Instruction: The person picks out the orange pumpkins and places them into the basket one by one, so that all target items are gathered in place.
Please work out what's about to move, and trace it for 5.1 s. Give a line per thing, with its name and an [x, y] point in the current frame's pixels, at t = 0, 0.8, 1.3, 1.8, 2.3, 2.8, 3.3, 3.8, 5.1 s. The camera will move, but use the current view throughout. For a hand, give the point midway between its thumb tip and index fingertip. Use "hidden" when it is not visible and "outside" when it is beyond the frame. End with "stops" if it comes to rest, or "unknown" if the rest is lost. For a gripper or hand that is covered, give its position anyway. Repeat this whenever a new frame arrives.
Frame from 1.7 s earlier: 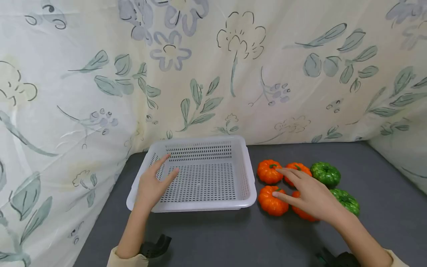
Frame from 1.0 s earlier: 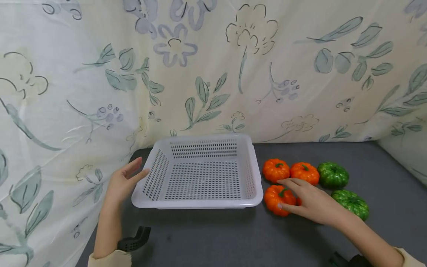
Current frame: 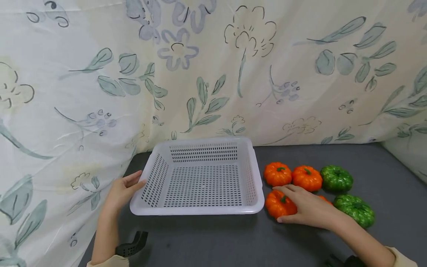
orange pumpkin: [281, 205] [281, 205] [289, 208] [292, 205] [285, 199] [267, 187] [229, 179] [194, 179] [171, 190]
right hand: [277, 206] [278, 207] [285, 211] [289, 207] [281, 200] [262, 189] [223, 180] [189, 181] [165, 192]

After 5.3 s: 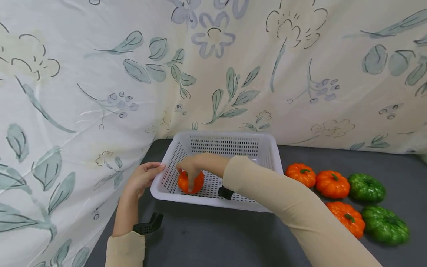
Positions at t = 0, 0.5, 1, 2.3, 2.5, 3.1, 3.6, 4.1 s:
right hand: [185, 183] [180, 185] [181, 181] [248, 175] [264, 178] [305, 195] [332, 205] [342, 206]

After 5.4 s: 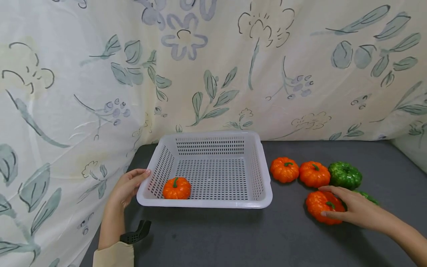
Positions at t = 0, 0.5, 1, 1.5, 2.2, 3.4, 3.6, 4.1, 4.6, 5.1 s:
orange pumpkin: [325, 208] [325, 208] [323, 208] [324, 211] [331, 220] [272, 183] [255, 178] [222, 180] [217, 188] [222, 190]
right hand: [322, 202] [322, 202] [319, 204] [316, 208] [322, 212] [264, 180] [246, 177] [215, 180] [211, 188] [214, 192]

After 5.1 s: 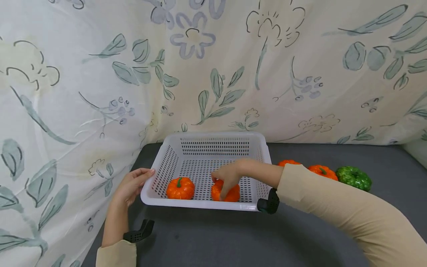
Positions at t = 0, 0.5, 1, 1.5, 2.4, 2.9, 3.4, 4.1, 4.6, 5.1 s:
right hand: [218, 193] [218, 194] [218, 194] [217, 188] [242, 186] [268, 183] [289, 187] [302, 182] [300, 168] [293, 167]

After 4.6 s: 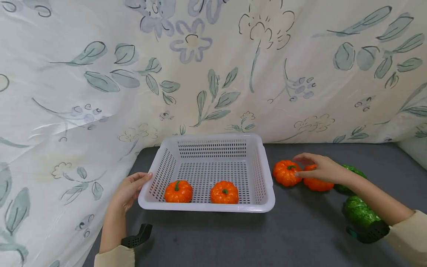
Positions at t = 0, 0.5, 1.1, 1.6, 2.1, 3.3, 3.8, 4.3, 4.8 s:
orange pumpkin: [287, 173] [287, 173] [287, 173] [285, 172] [284, 174] [300, 180] [301, 177] [292, 167] [262, 159]
right hand: [296, 167] [290, 167] [287, 167] [284, 169] [282, 171] [297, 176] [298, 175] [288, 165] [257, 155]

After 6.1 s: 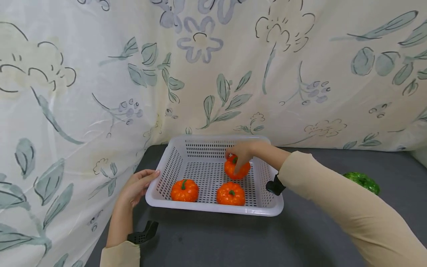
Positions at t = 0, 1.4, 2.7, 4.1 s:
right hand: [232, 167] [229, 163] [255, 182] [311, 182]

